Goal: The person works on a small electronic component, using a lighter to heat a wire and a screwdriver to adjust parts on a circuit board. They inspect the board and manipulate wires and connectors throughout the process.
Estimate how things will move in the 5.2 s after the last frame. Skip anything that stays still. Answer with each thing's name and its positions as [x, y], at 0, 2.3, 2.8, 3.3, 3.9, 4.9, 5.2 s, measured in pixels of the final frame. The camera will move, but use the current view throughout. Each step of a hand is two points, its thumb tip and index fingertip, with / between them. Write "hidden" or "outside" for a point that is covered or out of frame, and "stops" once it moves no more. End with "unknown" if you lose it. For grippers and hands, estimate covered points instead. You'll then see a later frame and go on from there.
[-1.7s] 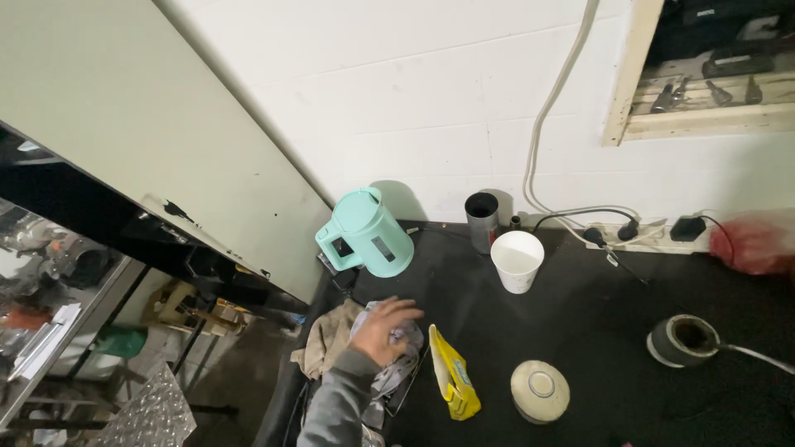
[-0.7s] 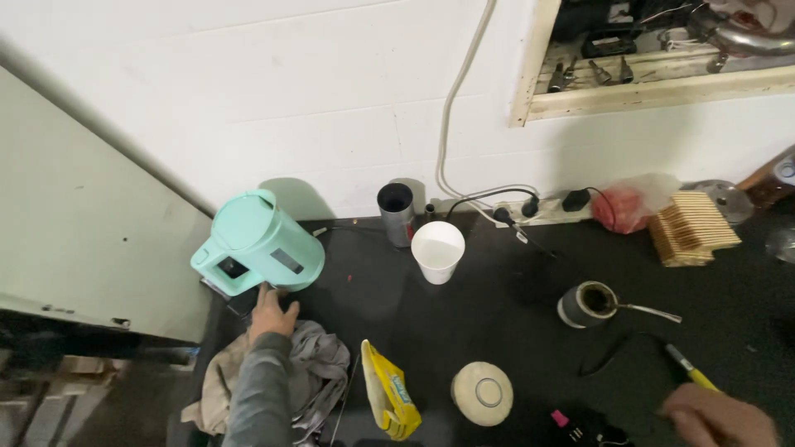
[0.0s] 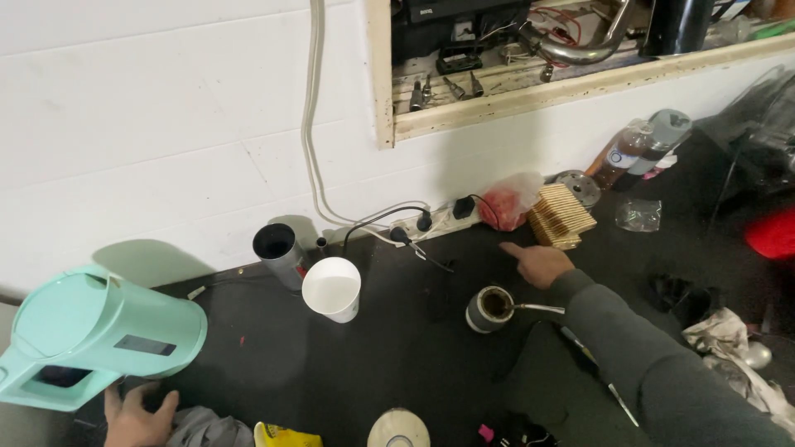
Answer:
right hand: [520, 263]/[503, 244] outside outside outside outside outside outside

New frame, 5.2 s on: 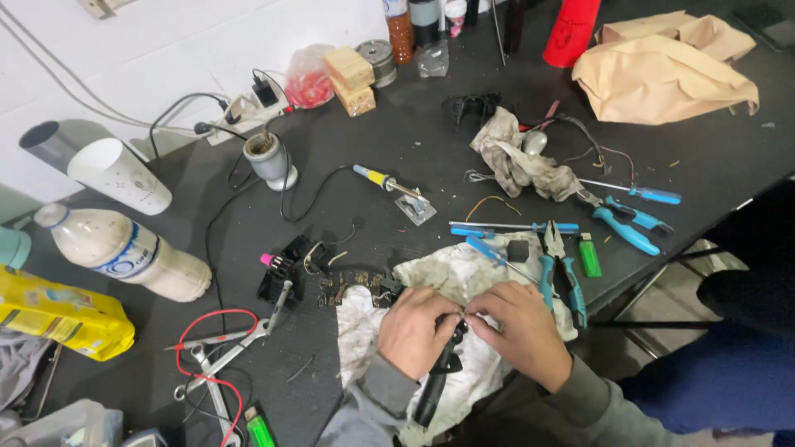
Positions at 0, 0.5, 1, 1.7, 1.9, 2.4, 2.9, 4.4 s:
green lighter: [589, 256] [589, 256] [589, 256] [589, 256] [589, 256] [589, 256] [589, 256] [541, 274]
black switch stalk with wires: [441, 370] [442, 368] [442, 364] [445, 359] stops
left hand: [458, 319]/[454, 313] [455, 318]/[449, 314] [457, 318]/[451, 313] [458, 315]/[452, 307] [456, 315]/[452, 307] [453, 316]/[450, 311] [457, 313]/[451, 307] [439, 308]/[440, 287]
right hand: [469, 324]/[474, 313] [468, 327]/[471, 317] [472, 318]/[471, 309] [470, 314]/[472, 306] [468, 317]/[473, 308] [468, 317]/[471, 308] [469, 315]/[474, 310] [537, 287]/[524, 267]

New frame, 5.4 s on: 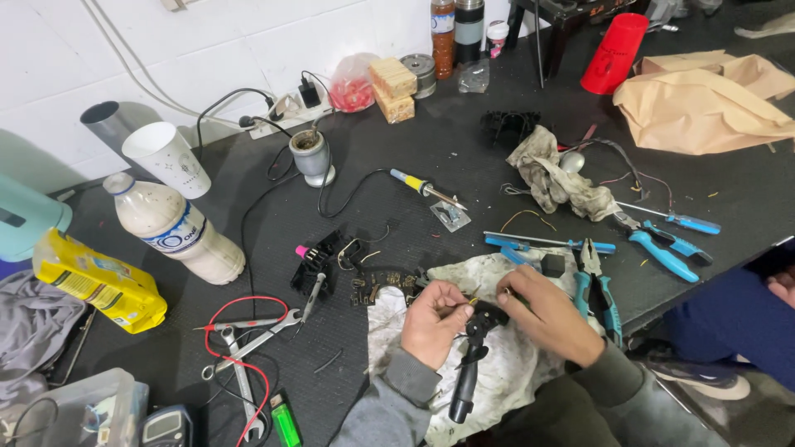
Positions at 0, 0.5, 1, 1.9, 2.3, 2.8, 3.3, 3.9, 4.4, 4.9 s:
green lighter: [522, 302] [504, 301] [512, 299] [510, 300] [505, 301] [518, 306] [526, 304] [525, 308] stops
left hand: [469, 309]/[463, 299] [475, 315]/[458, 315] [475, 313]/[452, 317] [474, 314]/[454, 317] [474, 315]/[454, 318] [476, 317]/[467, 312] [481, 321]/[484, 311] [485, 322]/[487, 313] [486, 321]/[483, 313] [483, 320]/[480, 311]
right hand: [502, 302]/[500, 294] [491, 314]/[484, 280] [499, 317]/[494, 289] [499, 317]/[497, 293] [498, 318]/[494, 295] [497, 316]/[492, 296] [503, 320]/[491, 284] [503, 317]/[501, 304] stops

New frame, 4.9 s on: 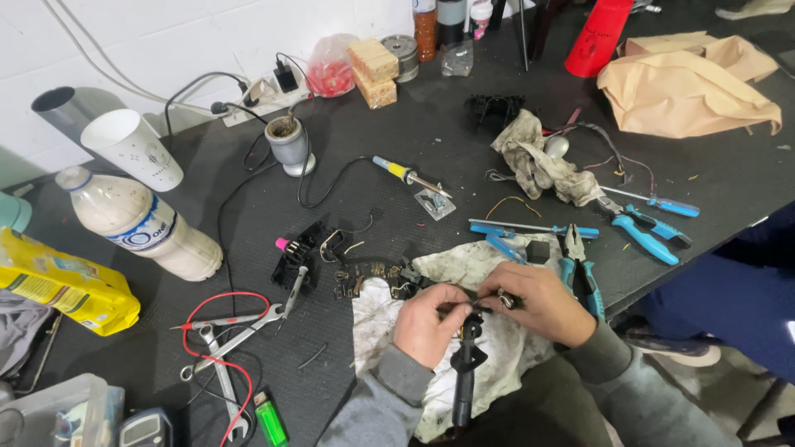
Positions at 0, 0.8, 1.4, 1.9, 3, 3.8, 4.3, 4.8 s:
green lighter: [509, 299] [505, 308] [504, 311] [504, 314] [506, 313] [609, 299] [630, 281] [624, 266]
left hand: [468, 309]/[465, 299] [472, 309]/[468, 304] [474, 313]/[468, 308] [475, 313]/[469, 307] [475, 317]/[469, 312] [461, 309]/[457, 293] [343, 352]/[330, 336] [302, 380]/[288, 366]
right hand: [485, 307]/[484, 294] [488, 315]/[481, 298] [490, 317]/[482, 301] [488, 318]/[483, 304] [485, 322]/[486, 310] [575, 305]/[574, 276] [622, 288]/[625, 260] [617, 275]/[629, 254]

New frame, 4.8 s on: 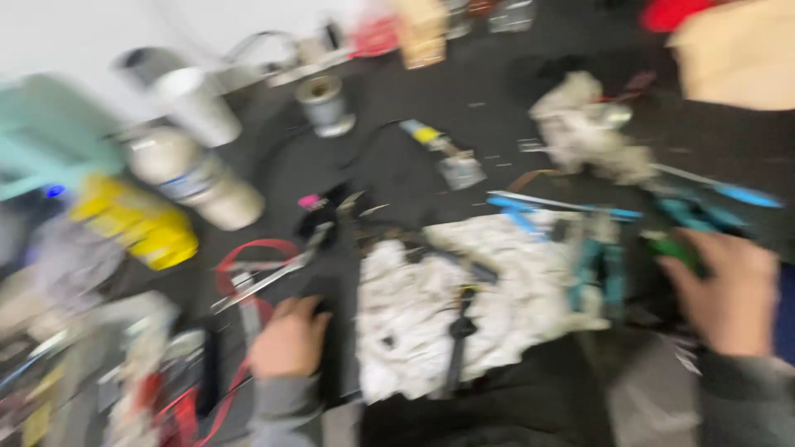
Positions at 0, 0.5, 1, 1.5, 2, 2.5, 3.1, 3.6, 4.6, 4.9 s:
blue-handled side cutters: [691, 212] [691, 212] [679, 192] [612, 262] [473, 354] [477, 355] [473, 394] [544, 382] [711, 222] [711, 222]
thin black heat-shrink tube: [337, 296] [339, 296] [332, 321] [363, 323] [408, 333] [423, 328] [429, 384] hidden hidden hidden
left hand: [325, 317]/[314, 303] [337, 305]/[331, 298] [337, 326]/[314, 304] [360, 331]/[346, 307] [396, 357]/[376, 322] [380, 361]/[372, 318] [429, 391]/[439, 387] [391, 358]/[398, 350] [515, 374]/[504, 367] [532, 368]/[511, 352]
right hand: [665, 259]/[684, 237] [655, 264]/[670, 236] [678, 218]/[698, 174] [569, 327]/[539, 292] [479, 386]/[485, 370] [482, 384]/[485, 364] [478, 425]/[488, 400] [549, 404]/[563, 376] [543, 386]/[542, 357] [555, 370]/[559, 357]

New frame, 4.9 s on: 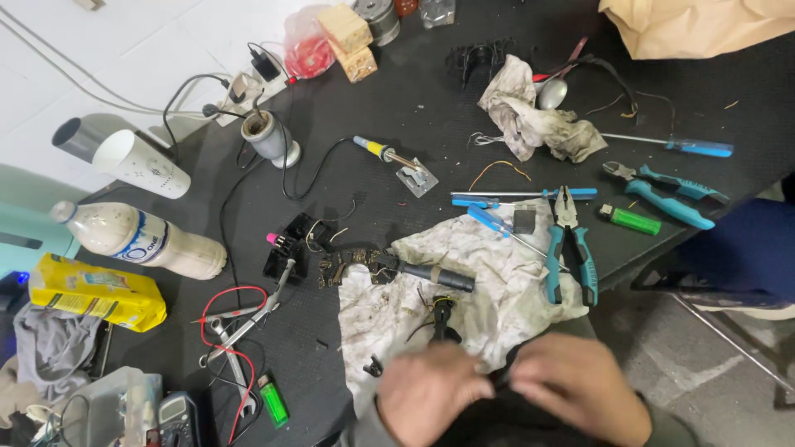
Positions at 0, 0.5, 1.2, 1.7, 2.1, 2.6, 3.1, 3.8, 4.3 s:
black switch stalk with wires: [443, 332] [445, 339] [448, 351] [446, 351] [447, 351] [446, 354] [451, 354] stops
thin black heat-shrink tube: hidden [527, 313] [471, 295] [465, 296] [464, 296] [466, 298] [459, 301] [457, 302] [465, 297]
left hand: [494, 389]/[475, 374] [460, 305]/[456, 299] [448, 303]/[447, 298] [445, 305]/[444, 299] [447, 306]/[446, 298] [446, 309]/[443, 303] [448, 308]/[444, 301] [450, 308]/[445, 298] [446, 308]/[442, 287]
right hand: [521, 385]/[522, 371] [524, 324]/[526, 314] [477, 303]/[476, 291] [472, 305]/[471, 293] [470, 304]/[469, 292] [474, 306]/[471, 291] [472, 306]/[470, 293] [468, 307]/[466, 293] [554, 268]/[554, 246]

